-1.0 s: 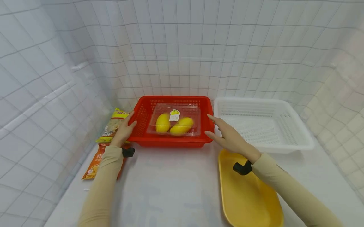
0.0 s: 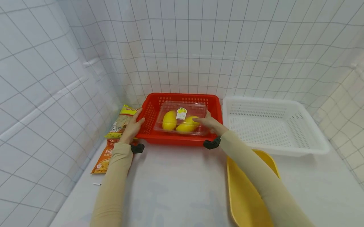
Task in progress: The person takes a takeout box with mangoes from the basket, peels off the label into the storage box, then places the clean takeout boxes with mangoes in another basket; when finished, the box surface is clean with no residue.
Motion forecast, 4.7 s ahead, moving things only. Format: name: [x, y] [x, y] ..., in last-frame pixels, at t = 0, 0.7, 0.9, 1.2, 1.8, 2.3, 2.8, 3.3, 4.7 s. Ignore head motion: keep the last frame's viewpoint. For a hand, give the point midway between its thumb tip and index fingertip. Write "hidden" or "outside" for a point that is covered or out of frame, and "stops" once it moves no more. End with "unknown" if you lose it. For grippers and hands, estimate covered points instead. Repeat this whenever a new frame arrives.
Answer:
clear takeout box with mangoes: [181, 119] [184, 114] [188, 110] [202, 106] [226, 131] [198, 178] [184, 174] stops
white and yellow sticker label: [181, 113] [183, 109] [188, 103] [203, 99] [231, 127] [200, 171] [183, 168] stops
left hand: [137, 112] [137, 113] [137, 113] [137, 112] [137, 112] [138, 112] [137, 112] [133, 111] [166, 168]
right hand: [194, 115] [199, 108] [204, 103] [222, 98] [255, 133] [225, 168] [207, 169] [204, 170] [184, 161]

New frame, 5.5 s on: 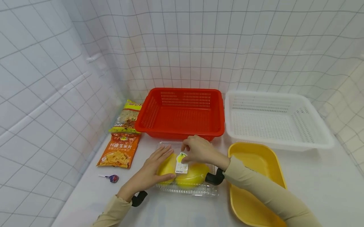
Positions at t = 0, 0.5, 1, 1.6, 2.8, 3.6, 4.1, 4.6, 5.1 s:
white and yellow sticker label: [182, 163] [182, 165] [182, 165] [234, 164] [249, 179] stops
right hand: [176, 158] [177, 160] [178, 158] [233, 158] [243, 171] [305, 116] [313, 115] [310, 117] [310, 116]

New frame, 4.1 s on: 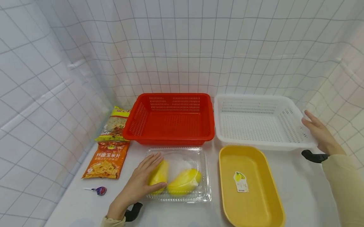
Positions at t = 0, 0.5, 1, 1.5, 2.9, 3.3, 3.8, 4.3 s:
clear takeout box with mangoes: [176, 175] [176, 175] [176, 175] [175, 174] [241, 103] [256, 118] [254, 122] [255, 123]
left hand: [160, 170] [159, 170] [142, 160] [145, 162] [210, 96] [227, 105] [224, 110] [226, 108]

